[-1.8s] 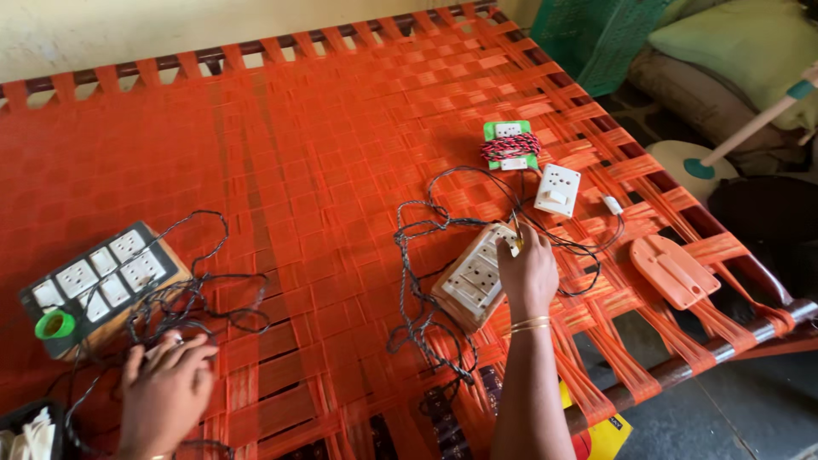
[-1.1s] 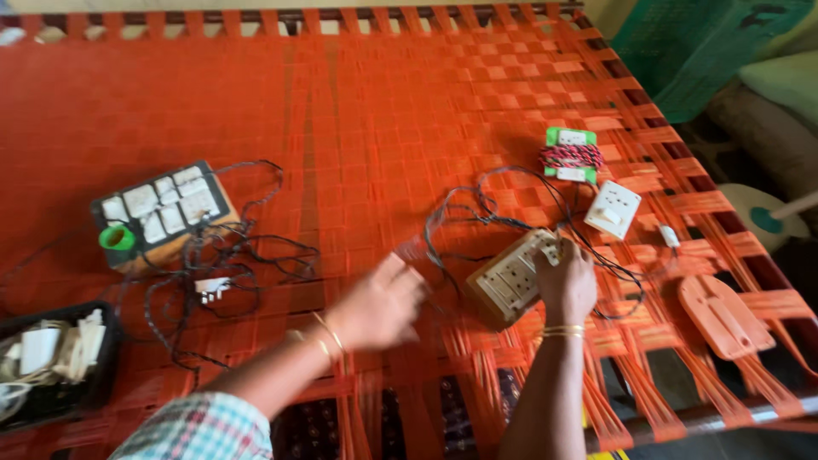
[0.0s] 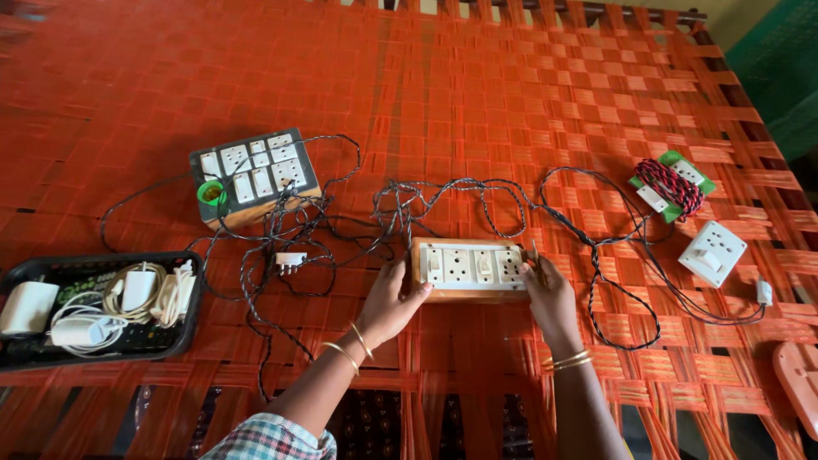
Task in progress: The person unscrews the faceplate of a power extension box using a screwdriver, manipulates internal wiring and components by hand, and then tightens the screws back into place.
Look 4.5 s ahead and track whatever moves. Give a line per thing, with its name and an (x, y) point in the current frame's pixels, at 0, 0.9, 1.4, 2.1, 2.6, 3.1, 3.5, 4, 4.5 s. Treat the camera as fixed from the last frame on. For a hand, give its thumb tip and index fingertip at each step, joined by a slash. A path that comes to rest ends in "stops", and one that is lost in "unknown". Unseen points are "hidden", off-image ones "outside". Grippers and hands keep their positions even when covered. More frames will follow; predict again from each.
wooden extension box with white faceplate: (470, 268) (461, 286) (470, 280) (457, 260) (444, 241) (438, 244) (434, 235) stops
yellow-handled screwdriver: (537, 261) (530, 257) (535, 252) (547, 253) (493, 272) (476, 291) (481, 266) (461, 283) (465, 286)
left hand: (431, 288)/(411, 265) (422, 278)/(426, 258) (406, 268)/(437, 266) (426, 288)/(428, 265) (423, 273)/(416, 253) (413, 269)/(414, 253) (408, 253)/(413, 244) (408, 255)/(405, 240) (402, 250)/(399, 233)
right hand: (522, 263)/(526, 254) (525, 261)/(513, 254) (535, 257)/(521, 257) (537, 262)/(537, 250) (499, 288)/(496, 262) (482, 302)/(478, 284) (497, 277)/(491, 263) (468, 292)/(466, 277) (464, 293)/(466, 278)

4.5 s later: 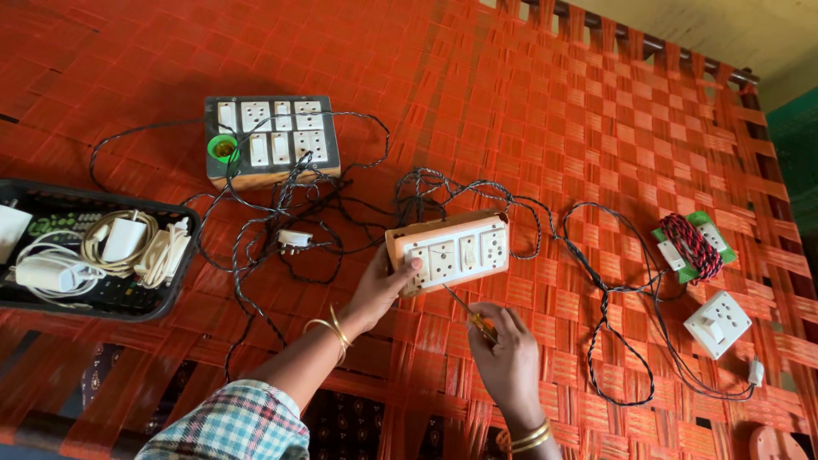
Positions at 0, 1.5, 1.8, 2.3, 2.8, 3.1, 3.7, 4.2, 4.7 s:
wooden extension box with white faceplate: (450, 253) (452, 255) (453, 254) (454, 256) (457, 257) (458, 258) (459, 259) (460, 257) (422, 278)
yellow-handled screwdriver: (472, 316) (474, 305) (474, 306) (468, 305) (462, 303) (469, 309) (468, 307) (467, 305) (437, 317)
left hand: (416, 263)/(412, 241) (422, 269)/(415, 241) (421, 268)/(416, 243) (425, 271)/(417, 244) (431, 288)/(423, 246) (433, 284)/(424, 247) (436, 288)/(425, 246) (437, 290)/(424, 250) (406, 284)/(393, 253)
right hand: (469, 323)/(475, 308) (478, 316)/(479, 300) (478, 315)/(478, 300) (473, 322)/(472, 303) (468, 316)/(470, 307) (472, 317)/(471, 304) (470, 312)/(477, 312) (468, 311)/(476, 314) (441, 325)/(444, 313)

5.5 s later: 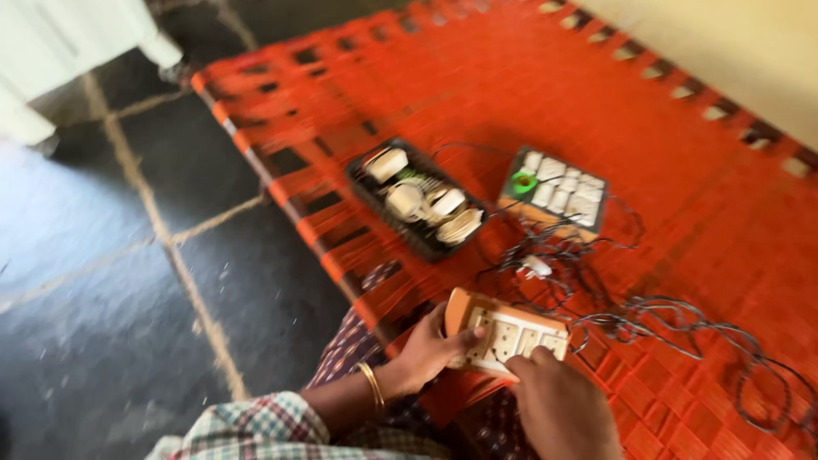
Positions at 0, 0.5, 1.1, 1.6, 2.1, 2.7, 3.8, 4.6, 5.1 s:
wooden extension box with white faceplate: (507, 339) (457, 324) (479, 325) (502, 347) (492, 357) (528, 355) (574, 362) stops
yellow-handled screwdriver: (506, 367) (467, 357) (480, 362) (534, 392) (513, 392) (558, 369) (552, 368) (561, 377) (558, 378)
left hand: (479, 331)/(469, 304) (422, 329)/(409, 307) (445, 333)/(428, 304) (468, 340)/(455, 315) (459, 349)/(452, 313) (503, 345)/(481, 288) (586, 375)/(596, 355) (572, 372)/(600, 364) (571, 376)/(587, 367)
right hand: (514, 388)/(513, 364) (473, 376)/(473, 360) (483, 382)/(481, 367) (525, 389)/(522, 373) (503, 401)/(510, 380) (554, 378)/(570, 350) (533, 378)/(542, 370) (540, 376)/(550, 356) (532, 382)/(542, 355)

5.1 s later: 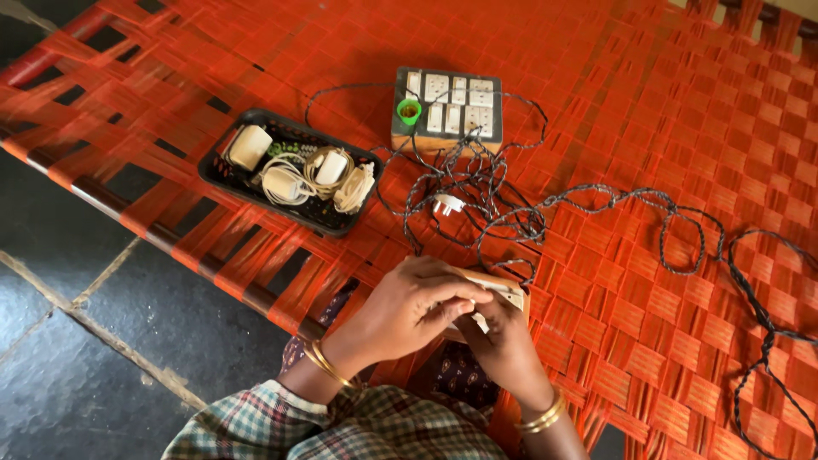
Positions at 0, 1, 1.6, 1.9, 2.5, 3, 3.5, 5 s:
left hand: (473, 312)/(485, 297) (476, 321)/(488, 303) (471, 317)/(487, 297) (468, 311)/(487, 296) (469, 320)/(480, 305) (477, 334)/(479, 310) (480, 333)/(487, 310) (465, 320)/(477, 303)
right hand: (455, 320)/(455, 291) (463, 320)/(462, 302) (465, 318)/(467, 299) (466, 316)/(466, 300) (465, 321)/(460, 303) (458, 326)/(461, 312) (456, 323)/(463, 305) (455, 321)/(455, 302)

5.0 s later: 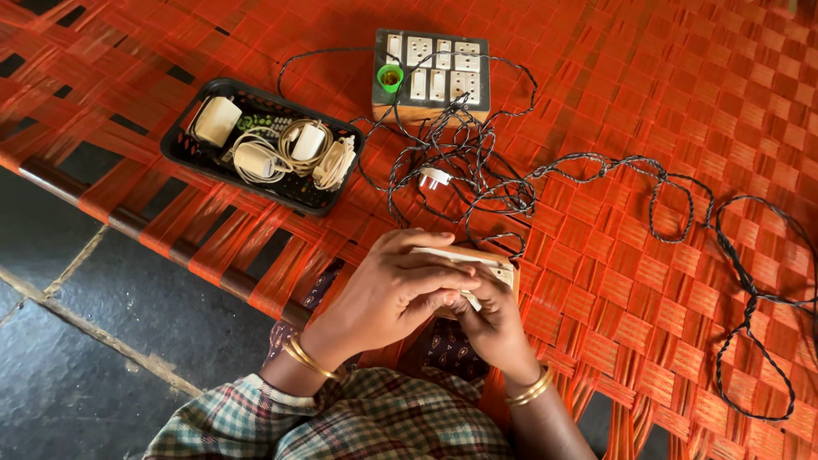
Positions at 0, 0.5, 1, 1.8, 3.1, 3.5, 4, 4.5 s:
wooden extension box with white faceplate: (461, 280) (463, 279) (473, 280) (484, 263) (619, 262) (629, 268) (626, 268) (618, 258)
yellow-handled screwdriver: (456, 294) (463, 294) (456, 290) (663, 288) (699, 302) (694, 310) (699, 309) (690, 300)
left hand: (457, 300)/(469, 283) (460, 304)/(469, 288) (448, 294)/(465, 261) (442, 289)/(447, 189) (580, 286)/(570, 200) (587, 294)/(576, 210) (574, 295)/(571, 211) (569, 286)/(559, 198)
right hand: (446, 299)/(445, 280) (444, 298)/(450, 283) (435, 302)/(452, 283) (697, 288)/(690, 282) (721, 299)/(701, 292) (716, 301)/(697, 295) (709, 300)/(696, 295) (700, 292)/(688, 288)

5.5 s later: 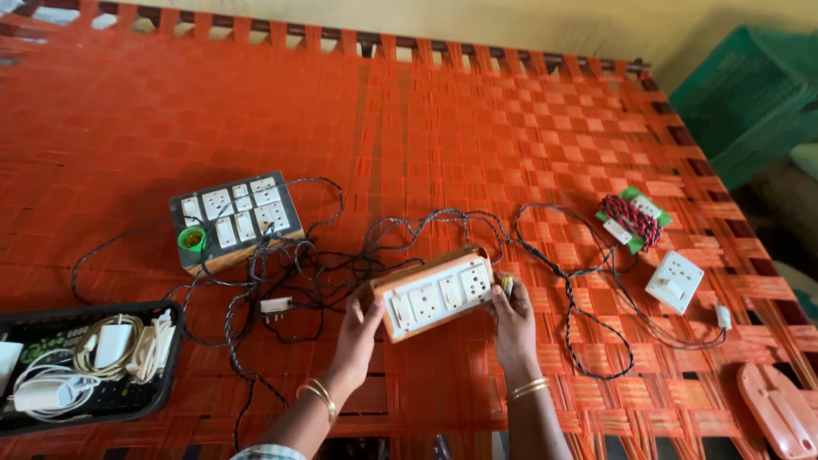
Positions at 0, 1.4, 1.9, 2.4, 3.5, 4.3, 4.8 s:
wooden extension box with white faceplate: (435, 293) (396, 288) stops
yellow-handled screwdriver: (505, 282) (396, 348) (398, 343) (409, 342) (417, 339) stops
left hand: (384, 301)/(372, 288) (354, 290)/(355, 285) (356, 292)/(357, 287) (378, 303)/(356, 279) (384, 306)/(342, 273) stops
right hand: (498, 289)/(498, 277) (393, 356)/(390, 347) (405, 348)/(399, 330) (409, 351)/(407, 330) (418, 346)/(418, 331) stops

